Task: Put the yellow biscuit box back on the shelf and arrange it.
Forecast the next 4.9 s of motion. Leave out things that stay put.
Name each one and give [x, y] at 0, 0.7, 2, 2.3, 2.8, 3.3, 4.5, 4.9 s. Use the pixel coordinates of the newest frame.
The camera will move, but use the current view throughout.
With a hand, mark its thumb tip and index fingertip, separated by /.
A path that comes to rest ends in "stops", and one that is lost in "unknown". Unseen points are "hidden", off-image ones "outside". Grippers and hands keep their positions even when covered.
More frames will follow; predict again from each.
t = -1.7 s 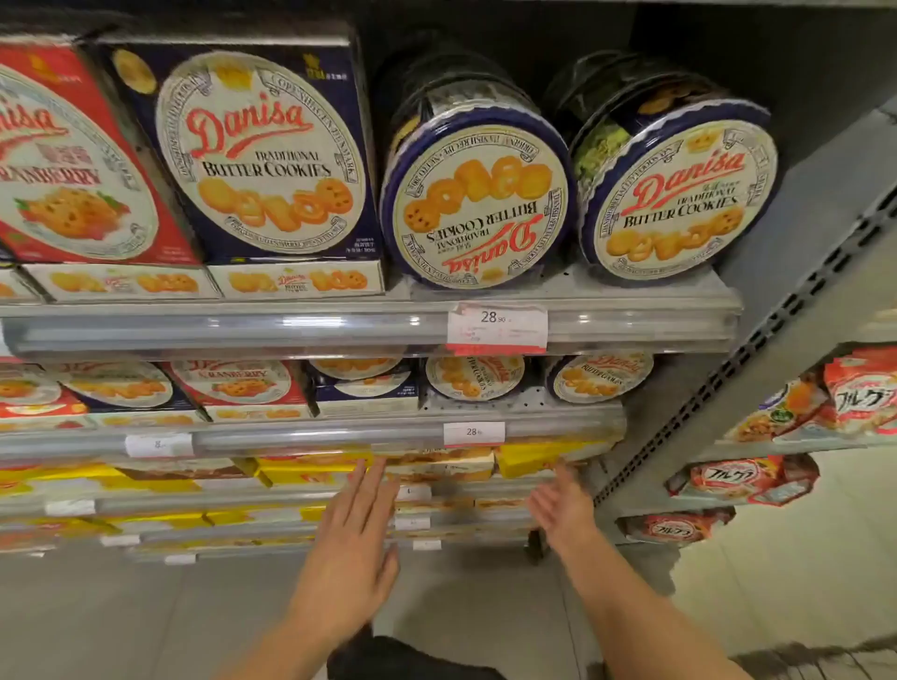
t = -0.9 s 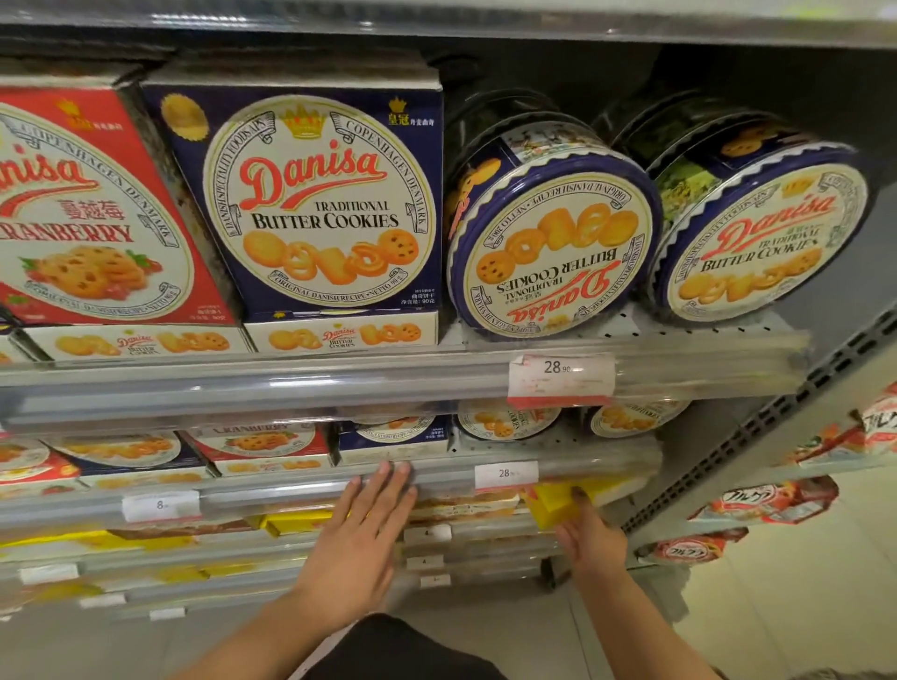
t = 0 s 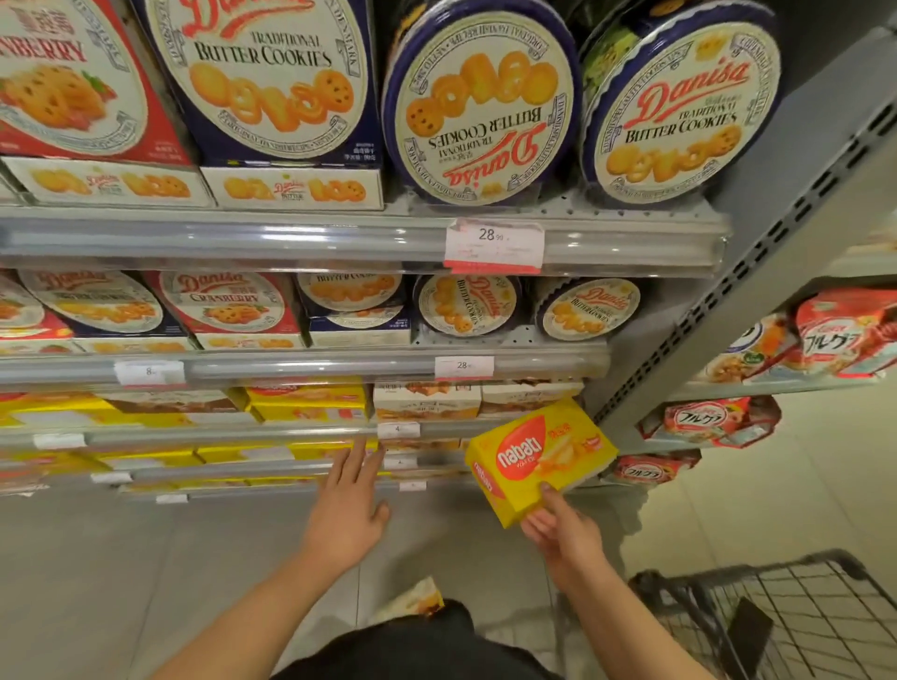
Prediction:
yellow Nabati wafer box: [541, 458] [357, 525] [67, 483] [71, 456] [98, 454] [68, 467] [23, 446] [40, 433]
brown and white Lila wafer box: [171, 401] [171, 401] [171, 401] [171, 401] [176, 402] [180, 413] [138, 515] [147, 494]
left hand: [385, 500]/[379, 446] [300, 536]/[299, 526] [69, 474]/[76, 460] [79, 457]/[93, 426] [108, 458]/[114, 424] [72, 480]/[87, 443] [7, 461]/[48, 431] [8, 423]/[50, 413]
right hand: [536, 489]/[541, 506] [355, 578]/[371, 571] [224, 427]/[244, 409] [172, 426]/[199, 394] [183, 434]/[197, 402] [197, 430]/[222, 394] [132, 493]/[160, 457] [146, 472]/[164, 438]

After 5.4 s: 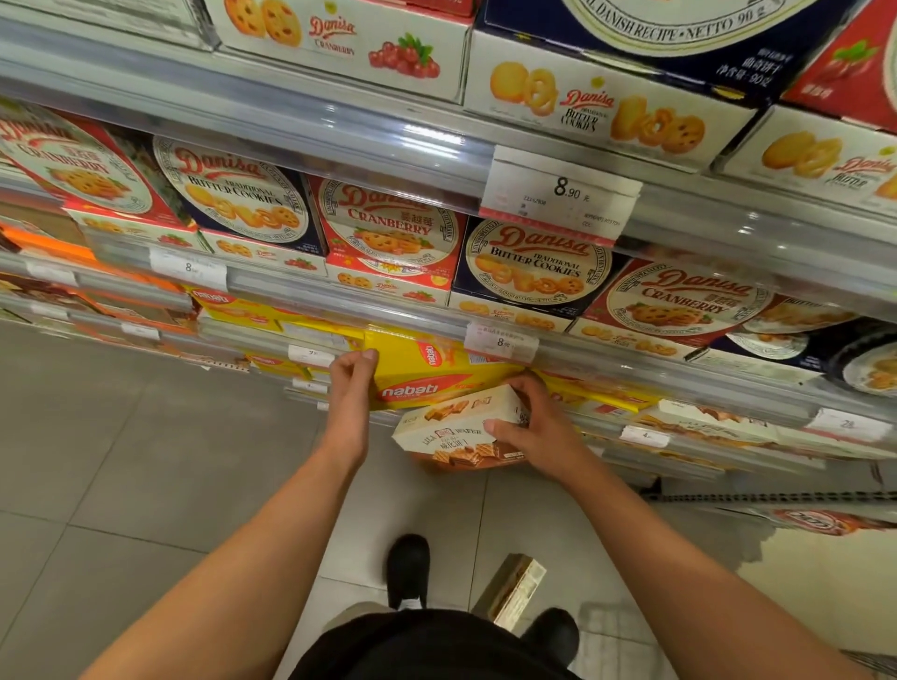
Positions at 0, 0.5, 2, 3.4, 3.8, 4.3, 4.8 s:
yellow Nabati wafer box: [437, 372] [453, 362] [464, 362] [453, 353] stops
brown and white Lila wafer box: [461, 430] [468, 422] [475, 408] [790, 536] [842, 504] [880, 477] [877, 462]
left hand: [373, 352]/[373, 358] [388, 335]/[399, 345] [419, 332]/[422, 337] [767, 520]/[751, 514] [877, 520]/[825, 496] [893, 511]/[868, 463] [892, 514]/[843, 438]
right hand: [484, 424]/[501, 390] [487, 420]/[508, 386] [492, 400]/[516, 375] [882, 546]/[893, 547] outside outside outside

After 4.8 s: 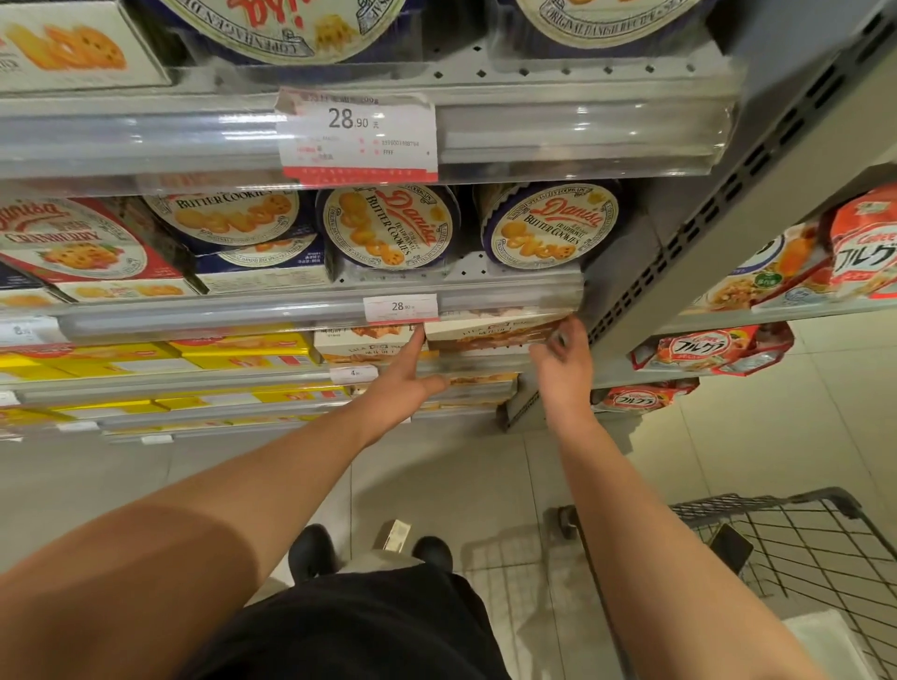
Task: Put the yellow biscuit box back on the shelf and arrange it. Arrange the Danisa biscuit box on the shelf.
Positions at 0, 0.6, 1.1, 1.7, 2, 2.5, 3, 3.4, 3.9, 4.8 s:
yellow and white Lila wafer box: [395, 537] [395, 537] [395, 537] [395, 537] [395, 537] [395, 537] [395, 537] [389, 556] [394, 555] [377, 457]
left hand: [452, 377]/[427, 319] [466, 354]/[448, 320] [450, 363]/[433, 320] [320, 428]/[342, 413] [272, 450]/[281, 412] [303, 437]/[303, 382] [319, 416]/[316, 379] [331, 439]/[333, 409] [331, 444]/[328, 414] [325, 490]/[328, 474]
right hand: [534, 347]/[564, 320] [530, 335]/[556, 313] [543, 341]/[567, 318] [399, 380]/[384, 315] [381, 379]/[381, 307] [354, 380]/[384, 309] [366, 463]/[373, 441] [377, 539]/[398, 531] [384, 537]/[409, 525] [385, 476]/[381, 475]

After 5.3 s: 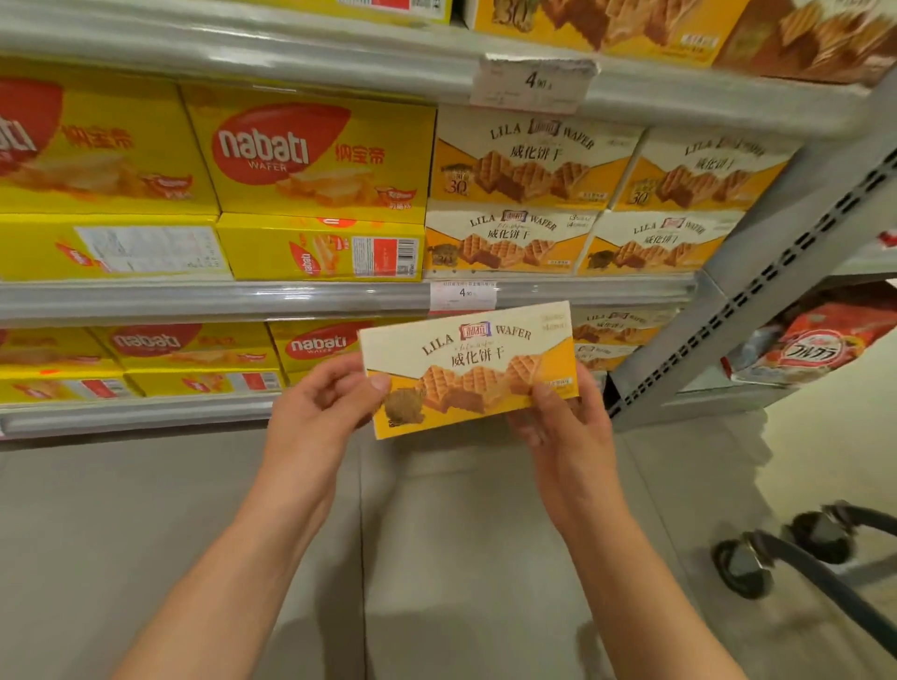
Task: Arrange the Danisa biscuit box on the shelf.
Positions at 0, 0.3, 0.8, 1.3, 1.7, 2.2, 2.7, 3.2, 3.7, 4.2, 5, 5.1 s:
yellow and white Lila wafer box: [469, 367] [501, 282] hidden hidden hidden hidden hidden hidden hidden outside outside outside
left hand: [392, 386]/[378, 360] [409, 317]/[379, 280] outside unknown
right hand: [531, 387]/[549, 360] [564, 326]/[588, 296] outside unknown

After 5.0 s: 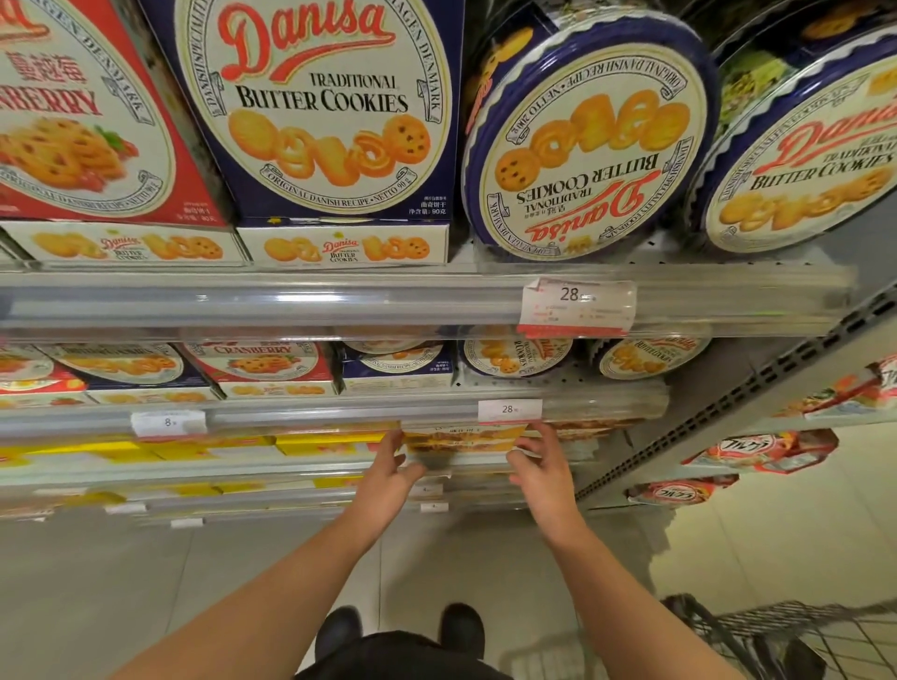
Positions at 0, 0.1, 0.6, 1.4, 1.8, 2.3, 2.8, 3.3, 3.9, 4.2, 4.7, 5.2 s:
yellow and white Lila wafer box: [462, 437] [462, 437] [457, 441] [442, 438] stops
left hand: [425, 463]/[406, 428] [423, 464]/[406, 426] [411, 456]/[404, 423] [283, 502]/[258, 429] [274, 504]/[255, 429] [294, 487]/[258, 414] stops
right hand: [510, 452]/[529, 418] [511, 454]/[529, 419] [497, 476]/[491, 435] [421, 473]/[421, 418] [405, 401]/[427, 338] [412, 357]/[436, 375] [421, 333]/[426, 373] [456, 334]/[463, 330] [452, 329]/[464, 341] [387, 340]/[446, 349] [446, 344]/[460, 370] [430, 379]/[426, 332]

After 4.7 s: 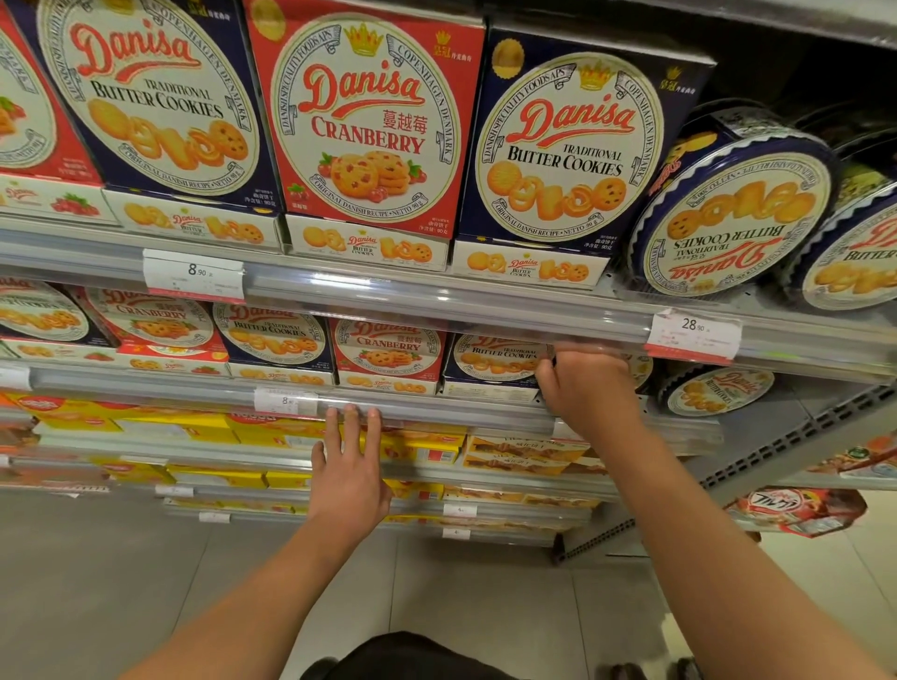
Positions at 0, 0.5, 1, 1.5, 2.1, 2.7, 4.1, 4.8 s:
left hand: [389, 477]/[369, 406] [389, 478]/[370, 405] [390, 479]/[368, 406] [390, 479]/[369, 406] [390, 479]/[369, 406] [387, 479]/[369, 406] [208, 449]/[179, 388] [27, 435]/[74, 395]
right hand: [558, 358]/[565, 382] [543, 385]/[547, 345] [575, 351]/[569, 358] [597, 397]/[581, 376] [558, 357]/[569, 378] [468, 500]/[450, 455] [305, 480]/[304, 423] [176, 460]/[208, 395]

